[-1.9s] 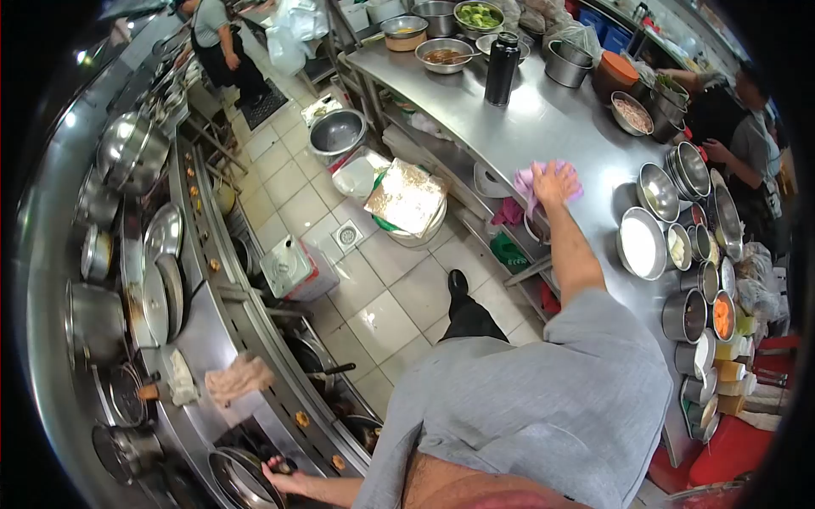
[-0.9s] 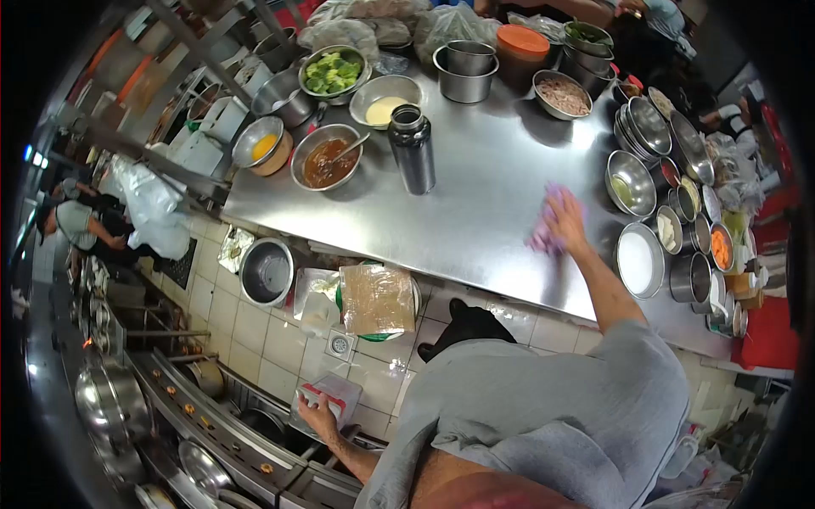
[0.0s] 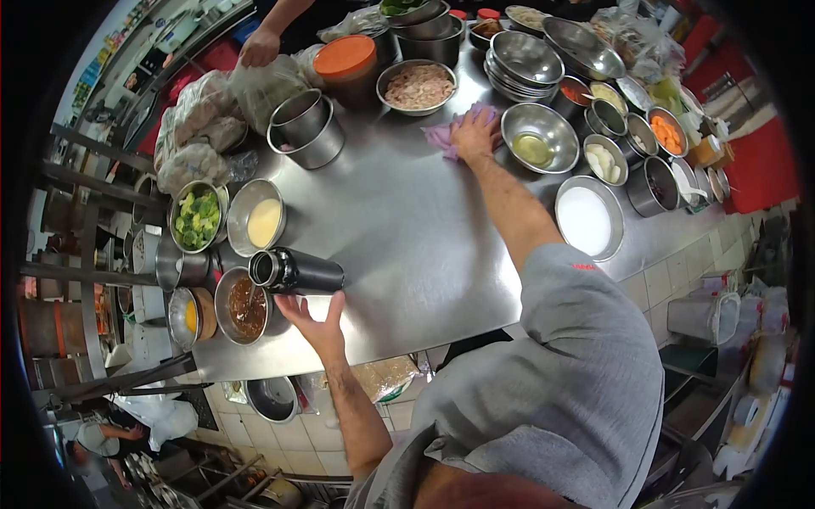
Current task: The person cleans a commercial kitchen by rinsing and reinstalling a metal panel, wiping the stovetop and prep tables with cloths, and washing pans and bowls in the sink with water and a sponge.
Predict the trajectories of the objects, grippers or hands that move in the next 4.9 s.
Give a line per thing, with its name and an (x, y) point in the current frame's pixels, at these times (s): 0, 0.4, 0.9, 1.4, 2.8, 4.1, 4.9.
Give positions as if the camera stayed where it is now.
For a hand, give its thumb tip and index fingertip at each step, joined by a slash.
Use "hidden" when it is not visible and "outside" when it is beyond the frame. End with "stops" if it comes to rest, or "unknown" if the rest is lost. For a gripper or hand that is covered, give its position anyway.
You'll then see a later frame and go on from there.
purple cloth: (458, 134) (489, 217) (489, 325) (681, 253) (636, 254) (641, 233) hidden
black thermos bottle: (298, 271) (300, 271) (388, 330) (491, 336) (737, 375) (754, 424) hidden
left hand: (339, 294)/(277, 291) (326, 268)/(284, 274) (426, 336)/(381, 327) (531, 327)/(492, 328) (749, 359)/(779, 357) unknown
right hand: (457, 122)/(474, 109) (479, 213)/(491, 193) (486, 341)/(481, 327) (678, 252)/(680, 244) (631, 258)/(635, 238) stops

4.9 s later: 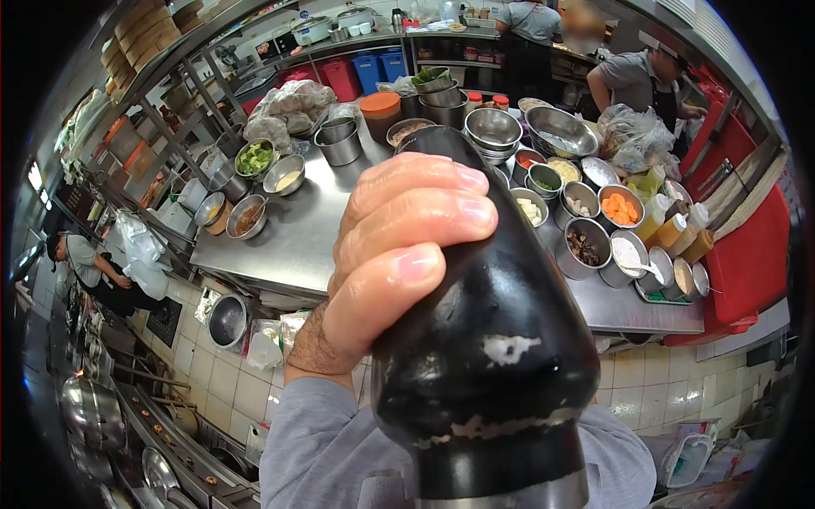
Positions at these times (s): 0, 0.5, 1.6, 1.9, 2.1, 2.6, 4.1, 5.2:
purple cloth: hidden hidden hidden (526, 305) (493, 318) (383, 276) (295, 260) (261, 264)
black thermos bottle: (481, 324) (469, 310) (450, 307) (379, 306) (339, 293) (298, 281) (292, 205) (292, 205)
left hand: (477, 273)/(440, 217) (458, 266)/(413, 202) (431, 253)/(375, 180) (373, 278)/(325, 222) (360, 309)/(300, 258) (308, 285)/(273, 263) (234, 227)/(234, 228) (275, 379)/(276, 382)
right hand: (526, 291)/(532, 276) (526, 291)/(532, 276) (525, 290)/(531, 275) (526, 304)/(526, 289) (499, 320)/(493, 306) (374, 275)/(374, 256) (290, 270)/(286, 254) (255, 276)/(242, 265)

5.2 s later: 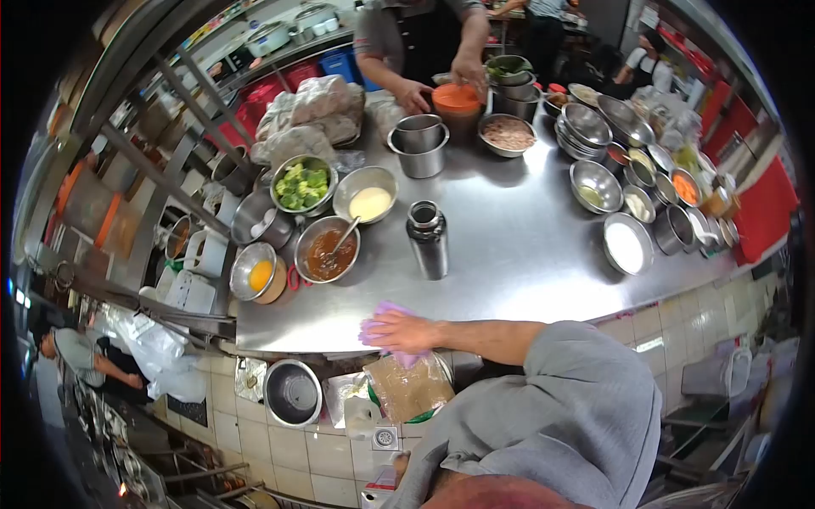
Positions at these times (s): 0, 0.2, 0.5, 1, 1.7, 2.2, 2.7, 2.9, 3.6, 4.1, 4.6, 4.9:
purple cloth: (396, 332) (483, 314) (537, 285) (521, 275) (519, 281) (521, 292) (528, 314) (536, 318) (514, 311) (531, 315) stops
left hand: (410, 445)/(409, 446) (380, 421)/(380, 421) (386, 396)/(384, 396) (465, 437)/(462, 439) (511, 439)/(508, 441) (549, 466)/(547, 468) (570, 476)/(568, 478) (577, 476)/(575, 477) (609, 478)/(609, 475) outside stops
right hand: (390, 350)/(367, 343) (478, 324)/(462, 311) (524, 282)/(520, 270) (502, 284)/(497, 263) (509, 307)/(493, 281) (511, 318)/(494, 289) (528, 338)/(504, 322) (537, 341)/(514, 327) (515, 328)/(493, 321) (529, 330)/(514, 321) (520, 330)/(514, 327) unknown

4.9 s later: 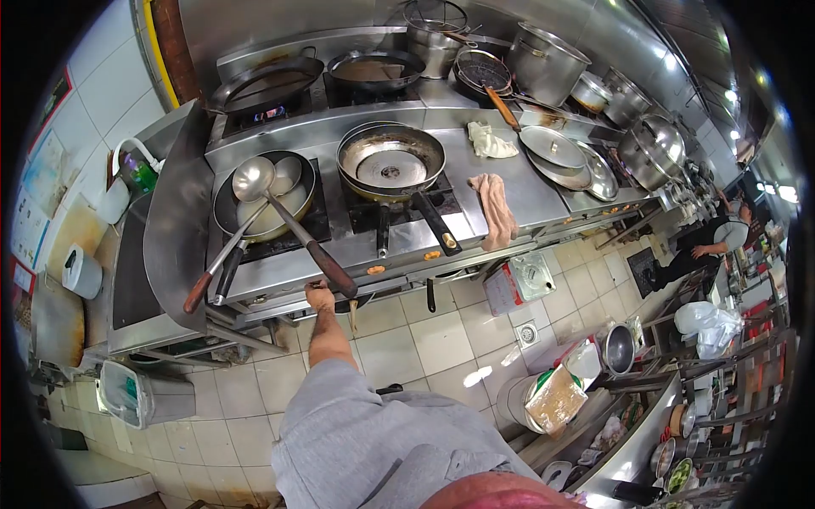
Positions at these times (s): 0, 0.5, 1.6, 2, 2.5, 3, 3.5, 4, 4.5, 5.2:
left hand: (323, 281)/(314, 284) (323, 281)/(314, 282) (324, 281)/(313, 280) (365, 347)/(353, 343) (387, 361)/(378, 353) (380, 359)/(372, 357) (388, 355)/(378, 350) (388, 357)/(378, 352) (391, 359)/(381, 353) (383, 361)/(373, 354)

